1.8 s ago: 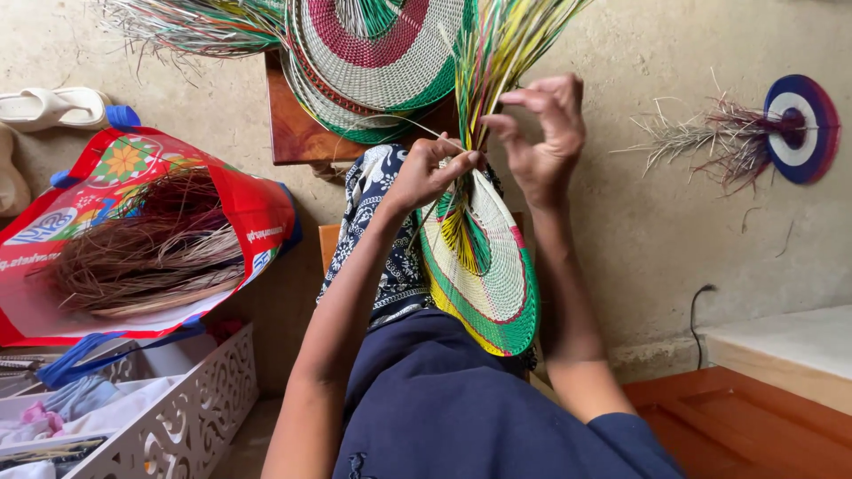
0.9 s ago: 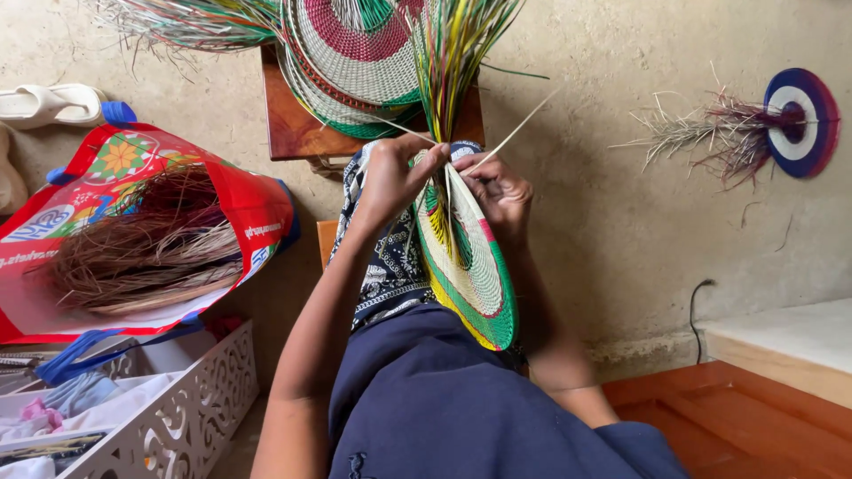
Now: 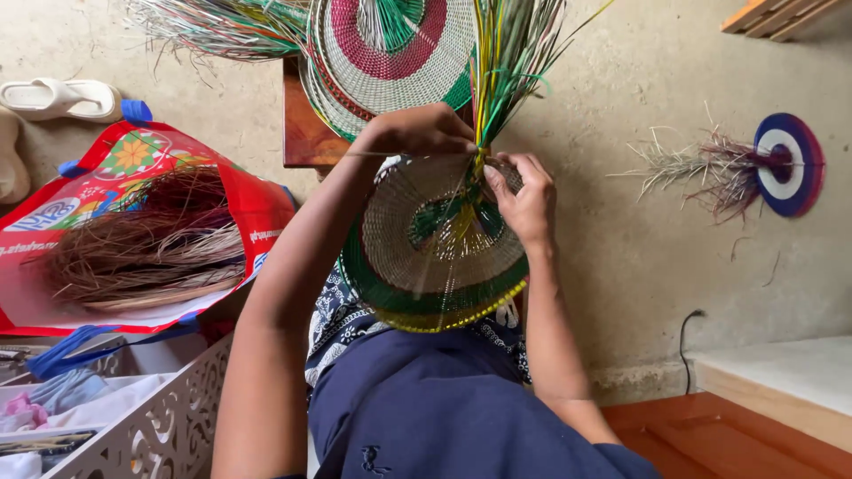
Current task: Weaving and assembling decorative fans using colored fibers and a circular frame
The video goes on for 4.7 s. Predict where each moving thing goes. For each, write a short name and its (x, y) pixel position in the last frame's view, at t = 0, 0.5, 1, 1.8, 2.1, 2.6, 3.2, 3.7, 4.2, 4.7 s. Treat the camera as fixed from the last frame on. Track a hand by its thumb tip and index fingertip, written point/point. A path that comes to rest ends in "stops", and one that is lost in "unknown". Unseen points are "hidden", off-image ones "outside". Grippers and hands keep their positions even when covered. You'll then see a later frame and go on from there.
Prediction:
green, cream and yellow woven fan: (450, 224) (462, 223) (467, 221) (463, 220) stops
right hand: (485, 170)/(498, 161) (559, 159)/(559, 149) (501, 140)/(509, 142) (505, 141)/(514, 136) (504, 141)/(518, 134) (493, 141)/(498, 146) (473, 150)/(473, 148) (507, 132)/(507, 143) (491, 138)/(491, 134) (489, 139)/(495, 138)

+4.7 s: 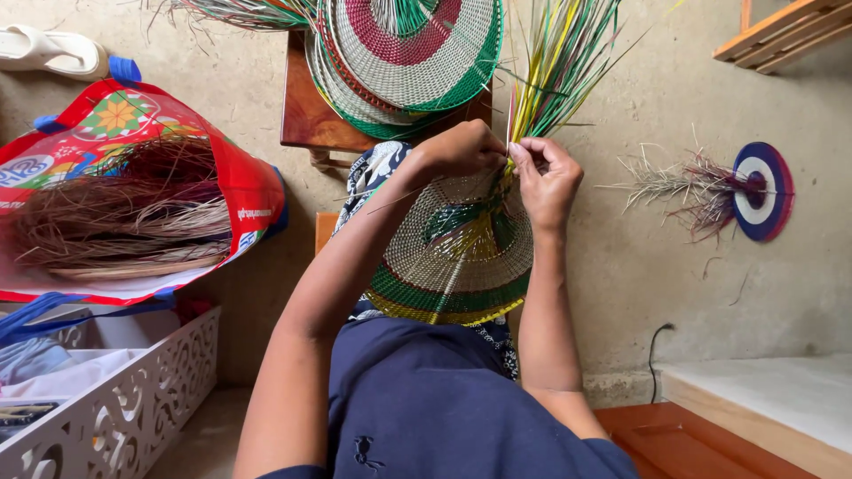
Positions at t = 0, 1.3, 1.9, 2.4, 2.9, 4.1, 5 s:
right hand: (512, 145)/(518, 144) (542, 145)/(535, 155) (514, 186)/(514, 192) (543, 139)/(540, 131) (524, 157)/(527, 153) (491, 199)/(491, 197) (516, 158)/(516, 164)

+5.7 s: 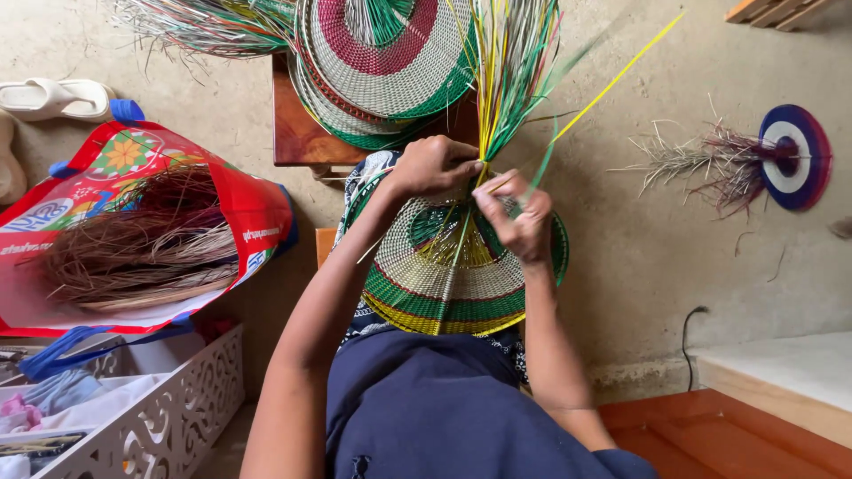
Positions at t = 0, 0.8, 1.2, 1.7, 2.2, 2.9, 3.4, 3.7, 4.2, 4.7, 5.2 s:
green, cream and yellow woven fan: (457, 233) (489, 231) (512, 253) (504, 254) (501, 256) (502, 252) (498, 246) (496, 252) (498, 251) (493, 251) (489, 245)
left hand: (474, 171)/(478, 161) (511, 155)/(496, 165) (550, 190)/(559, 191) (537, 192)/(551, 177) (537, 196)/(550, 179) (535, 194)/(533, 190) (534, 186)/(542, 183) (528, 180)/(538, 179) (529, 182)/(540, 176) (526, 183)/(537, 177) (520, 178)/(523, 179)
right hand: (475, 194)/(481, 200) (635, 218)/(616, 214) (587, 188)/(587, 178) (552, 186)/(557, 187) (548, 171)/(552, 176) (538, 157)/(547, 166) (472, 281)/(472, 279) (575, 168)/(571, 164) (561, 169)/(560, 172) (572, 184)/(570, 187) (461, 297)/(459, 298)

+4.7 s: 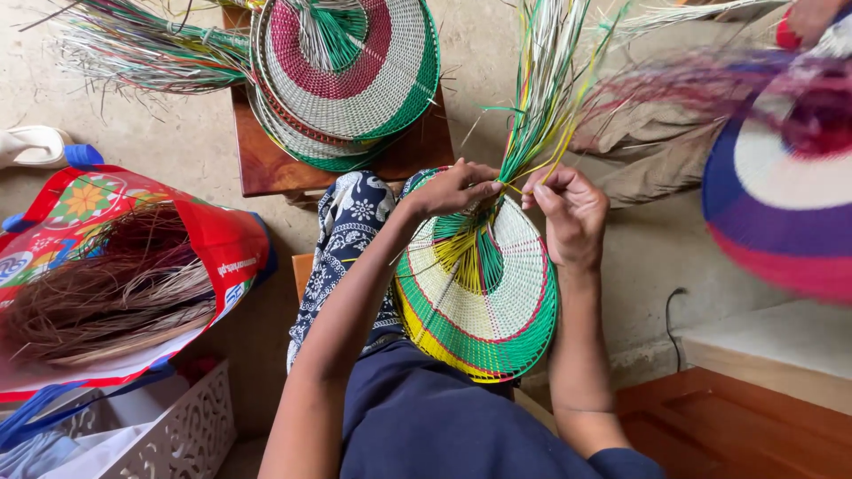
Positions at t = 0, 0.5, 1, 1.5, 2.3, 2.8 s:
left hand: (498, 190)/(508, 183) (492, 186)/(495, 187) (482, 183)/(488, 178) (480, 180)/(487, 175) (483, 191)/(491, 173) (465, 184)/(474, 169)
right hand: (540, 188)/(539, 192) (439, 313)/(437, 314) (522, 238)/(508, 241) (518, 234)/(507, 241) (501, 165)/(507, 161) (519, 184)/(500, 199)

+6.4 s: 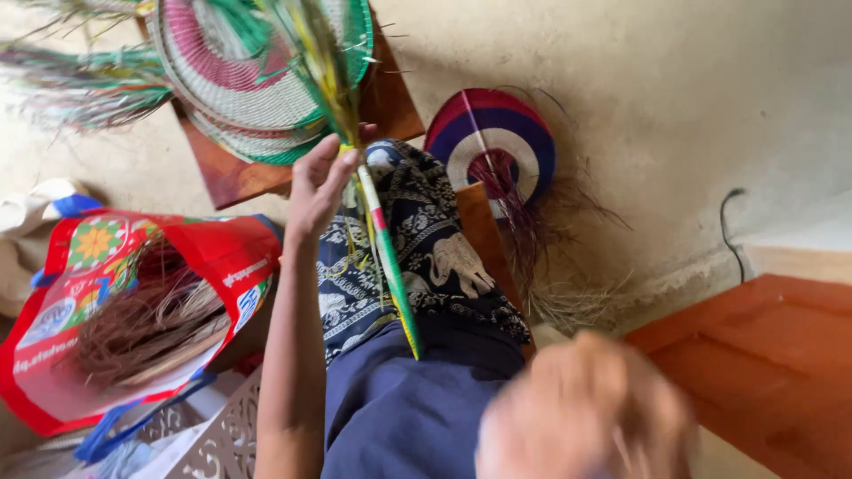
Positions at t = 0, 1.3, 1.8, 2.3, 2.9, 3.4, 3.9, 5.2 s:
green, cream and yellow woven fan: (379, 229) (361, 224) (362, 223) (363, 222) (347, 229) (334, 228) (351, 210) (339, 216)
left hand: (355, 156)/(364, 132) (334, 153)/(339, 131) (333, 150)/(340, 132) (335, 152)/(340, 133) (311, 151)/(317, 131) (296, 149)/(296, 131) (297, 148)/(305, 127) (305, 141)/(308, 122)
right hand: (607, 357)/(566, 362) (328, 123)/(333, 128) (309, 135)/(317, 124) (339, 126)/(336, 133) (374, 91)/(371, 93) (470, 114)/(474, 112) outside (286, 123)/(289, 113)

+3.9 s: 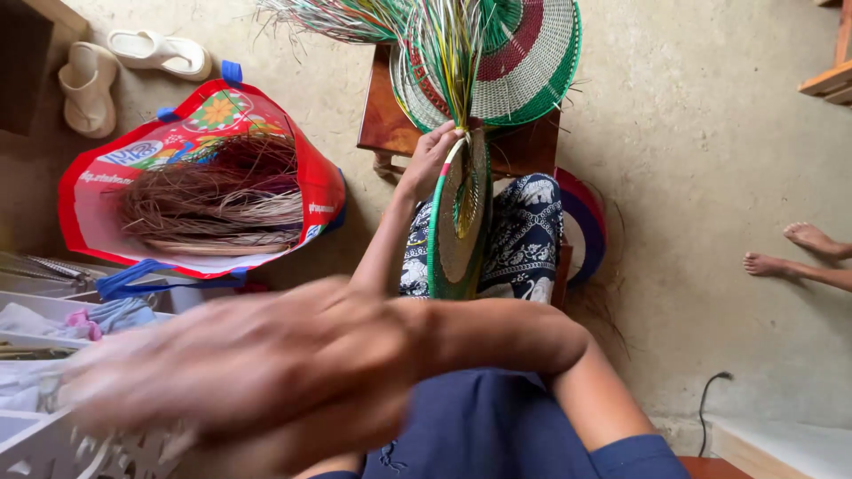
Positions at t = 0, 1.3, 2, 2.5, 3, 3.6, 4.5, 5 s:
left hand: (457, 133)/(469, 121) (485, 134)/(495, 121) (497, 134)/(502, 146) (494, 129)/(495, 151) (487, 131)/(496, 142) (491, 137)/(502, 132) (493, 137)/(490, 149) (489, 136)/(490, 139)
right hand: (186, 434)/(108, 408) (485, 112)/(492, 107) (491, 100)/(495, 102) (498, 126)/(501, 122) (492, 125)/(498, 129) (513, 130)/(514, 136) (513, 165)/(506, 173) (491, 158)/(483, 162)

